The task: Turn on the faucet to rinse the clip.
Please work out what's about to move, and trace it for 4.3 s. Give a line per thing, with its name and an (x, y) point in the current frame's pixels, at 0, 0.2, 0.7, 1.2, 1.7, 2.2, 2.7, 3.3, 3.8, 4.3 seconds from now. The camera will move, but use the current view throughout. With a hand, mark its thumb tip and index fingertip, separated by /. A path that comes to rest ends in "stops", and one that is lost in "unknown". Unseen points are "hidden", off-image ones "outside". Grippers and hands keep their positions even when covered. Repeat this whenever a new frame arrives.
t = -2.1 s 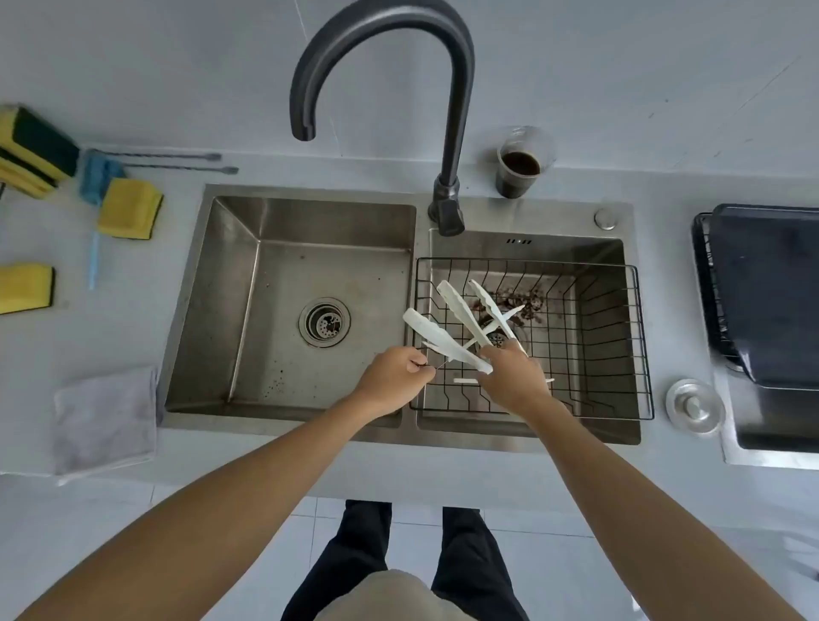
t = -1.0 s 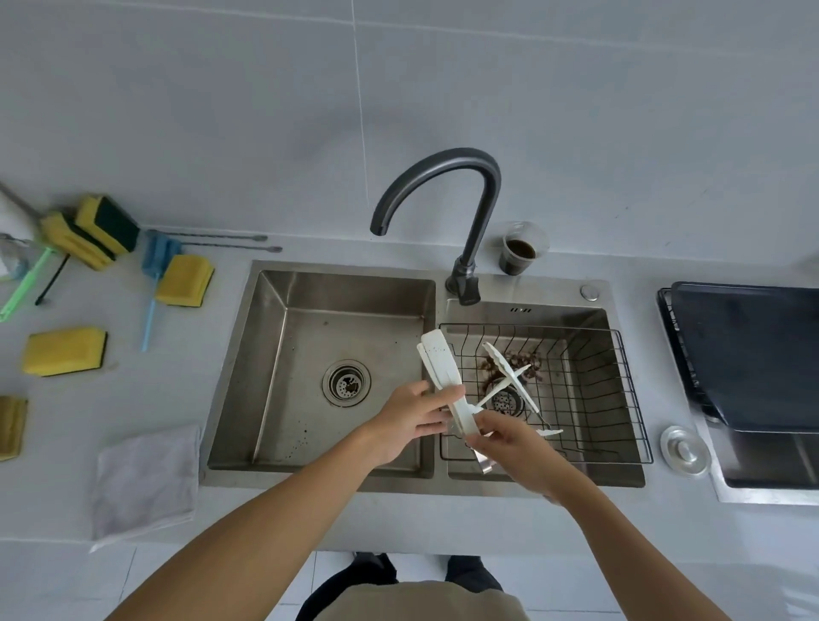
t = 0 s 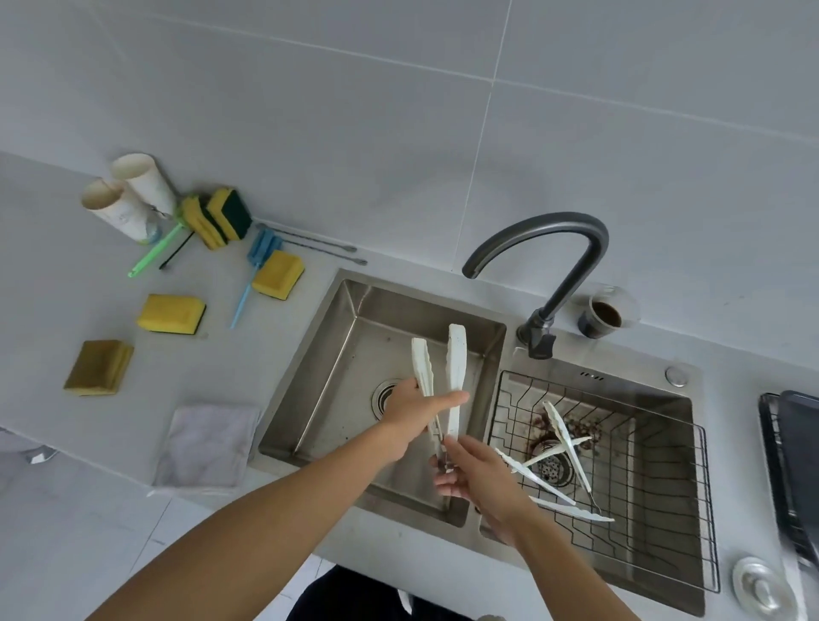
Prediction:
white tongs with metal hinge: (442, 394) (445, 385) (439, 380) (435, 378) (435, 381) (435, 373) (440, 359) (438, 337) (452, 349) (487, 357)
left hand: (470, 397)/(449, 392) (468, 392)/(452, 391) (463, 381)/(436, 384) (455, 375)/(425, 377) (455, 378)/(425, 379) (456, 370)/(428, 372) (460, 360)/(444, 366) (440, 333)/(428, 335) (432, 330)/(432, 332) (470, 325)/(468, 331)
right hand: (445, 438)/(432, 457) (454, 424)/(445, 436) (549, 327)/(535, 352) (548, 332)/(534, 342) (548, 346)/(535, 350) (548, 346)/(532, 355) (465, 350)/(459, 367) (451, 310)/(453, 335) (469, 325)/(463, 341) (504, 367)/(494, 386)

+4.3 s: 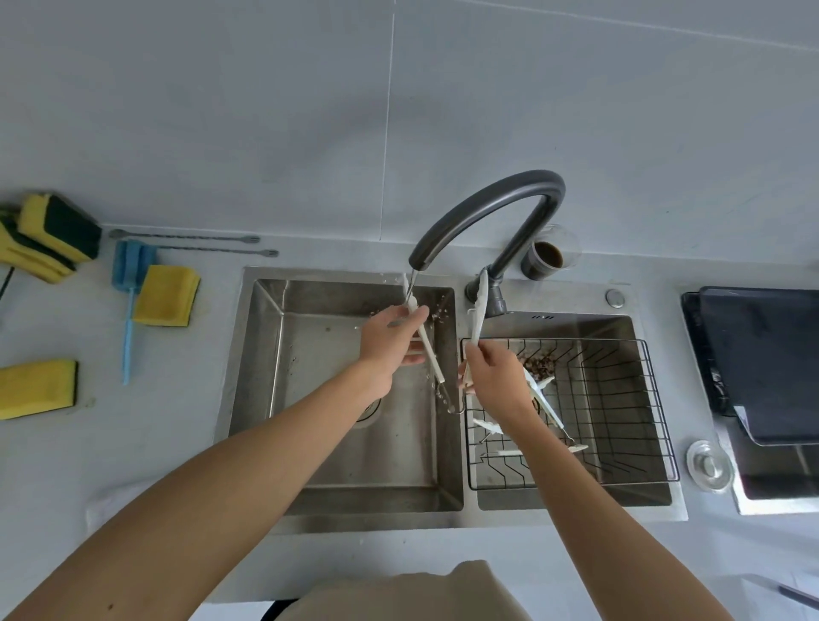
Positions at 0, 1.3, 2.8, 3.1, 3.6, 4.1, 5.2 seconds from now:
white tongs with metal hinge: (450, 341) (427, 333) (405, 325) (409, 315) (418, 321) (414, 341) (422, 307)
left hand: (425, 311)/(422, 316) (395, 296)/(393, 298) (382, 287)/(376, 292) (401, 293)/(410, 297) (397, 292)/(402, 297) (370, 317)/(379, 319) (409, 273)/(415, 283)
right hand: (471, 347)/(464, 370) (432, 357)/(436, 352) (428, 332)/(405, 355) (425, 337)/(418, 355) (424, 352)/(434, 358) (439, 357)/(439, 350) (430, 335)/(439, 329)

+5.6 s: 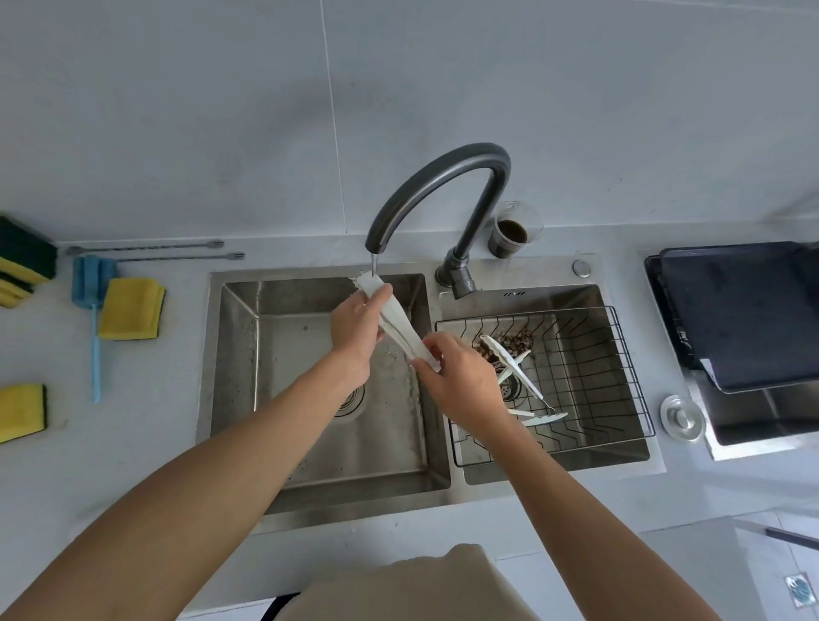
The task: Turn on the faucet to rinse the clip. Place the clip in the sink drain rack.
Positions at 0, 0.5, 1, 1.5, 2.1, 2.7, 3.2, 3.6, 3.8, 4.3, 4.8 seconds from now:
white tongs with metal hinge: (399, 325) (528, 368) (577, 396) stops
white tongs with metal hinge: (514, 376) (514, 376) (516, 389) (519, 384) (523, 377) (432, 358) (397, 331) (394, 329) (398, 327) (408, 317) (402, 320)
left hand: (390, 289)/(393, 298) (509, 331)/(501, 331) (484, 410)/(486, 409) (484, 401)/(490, 399) (480, 383)/(489, 385) (385, 349)/(375, 328) (330, 309)/(333, 311) (361, 316)/(367, 313) (361, 310)/(367, 307) (391, 311)/(388, 300) (373, 294)/(384, 301)
right hand: (417, 355)/(424, 343) (548, 397)/(545, 416) (604, 411)/(598, 431) (602, 418)/(602, 431) (528, 396)/(541, 385) (460, 360)/(461, 378) (422, 345)/(416, 371) (405, 356)/(388, 378) (405, 350)/(378, 371) (423, 315)/(412, 350) (416, 332)/(408, 359)

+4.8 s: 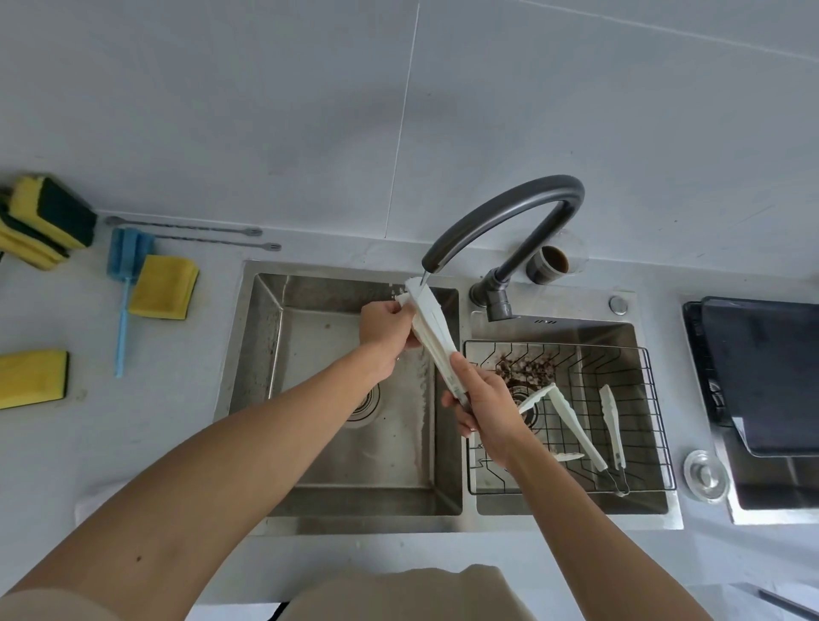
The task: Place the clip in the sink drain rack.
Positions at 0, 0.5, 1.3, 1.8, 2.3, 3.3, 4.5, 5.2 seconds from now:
white tongs with metal hinge: (438, 338) (433, 336) (420, 331) (423, 327) (427, 333) (431, 318) (518, 392) (570, 417)
left hand: (410, 307)/(419, 315) (413, 300)/(403, 297) (382, 302)/(371, 292) (415, 292)/(417, 288) (384, 303)/(390, 307) (418, 288)/(418, 271) (517, 408)/(506, 408) (564, 437)/(554, 429)
right hand: (454, 354)/(441, 380) (439, 359)/(449, 374) (436, 355)/(444, 383) (426, 362)/(433, 379) (421, 370)/(442, 340) (439, 366)/(459, 349) (511, 423)/(535, 435) (560, 450)/(579, 477)

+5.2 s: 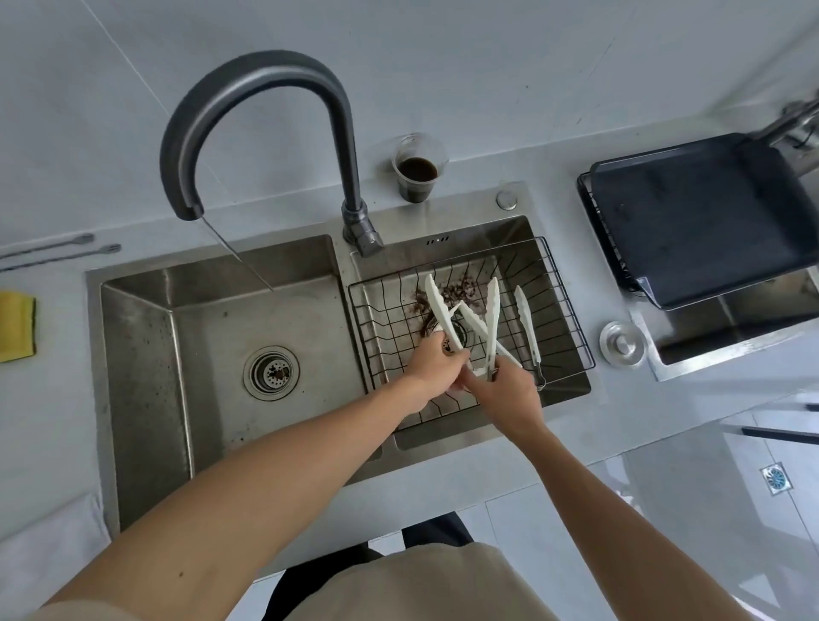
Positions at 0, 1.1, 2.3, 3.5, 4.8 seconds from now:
white tongs with metal hinge: (471, 329) (488, 296) stops
white tongs with metal hinge: (448, 327) (444, 353) (276, 308) (287, 284) (273, 282)
left hand: (464, 351)/(458, 346) (427, 342)/(423, 359) (278, 324)/(279, 329) (222, 244)/(235, 248) (223, 237)/(233, 234)
right hand: (459, 366)/(486, 385) (521, 360)/(538, 371) (271, 304)/(250, 343) (305, 282)/(283, 312) (286, 285)/(284, 321)

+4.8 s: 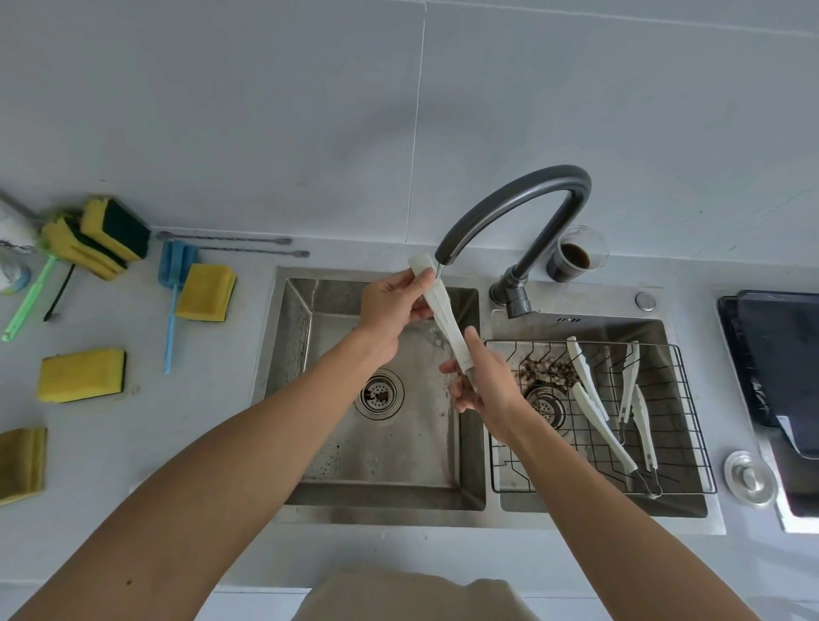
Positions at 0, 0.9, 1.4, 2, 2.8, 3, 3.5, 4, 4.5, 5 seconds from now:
left hand: (432, 277)/(433, 275) (442, 288)/(446, 288) (439, 278)/(442, 288) (390, 293)/(396, 295) (411, 280)/(431, 309) (432, 278)/(441, 301) (427, 270)/(440, 278) (401, 293)/(418, 307) (406, 281)/(433, 301) (451, 321)/(449, 321)
right hand: (467, 329)/(445, 357) (455, 342)/(450, 339) (453, 339)/(451, 336) (476, 336)/(467, 342) (444, 324)/(436, 345) (445, 325)/(435, 344) (440, 347)/(454, 350) (446, 366)/(471, 375) (459, 376)/(484, 367) (441, 369)/(470, 403)

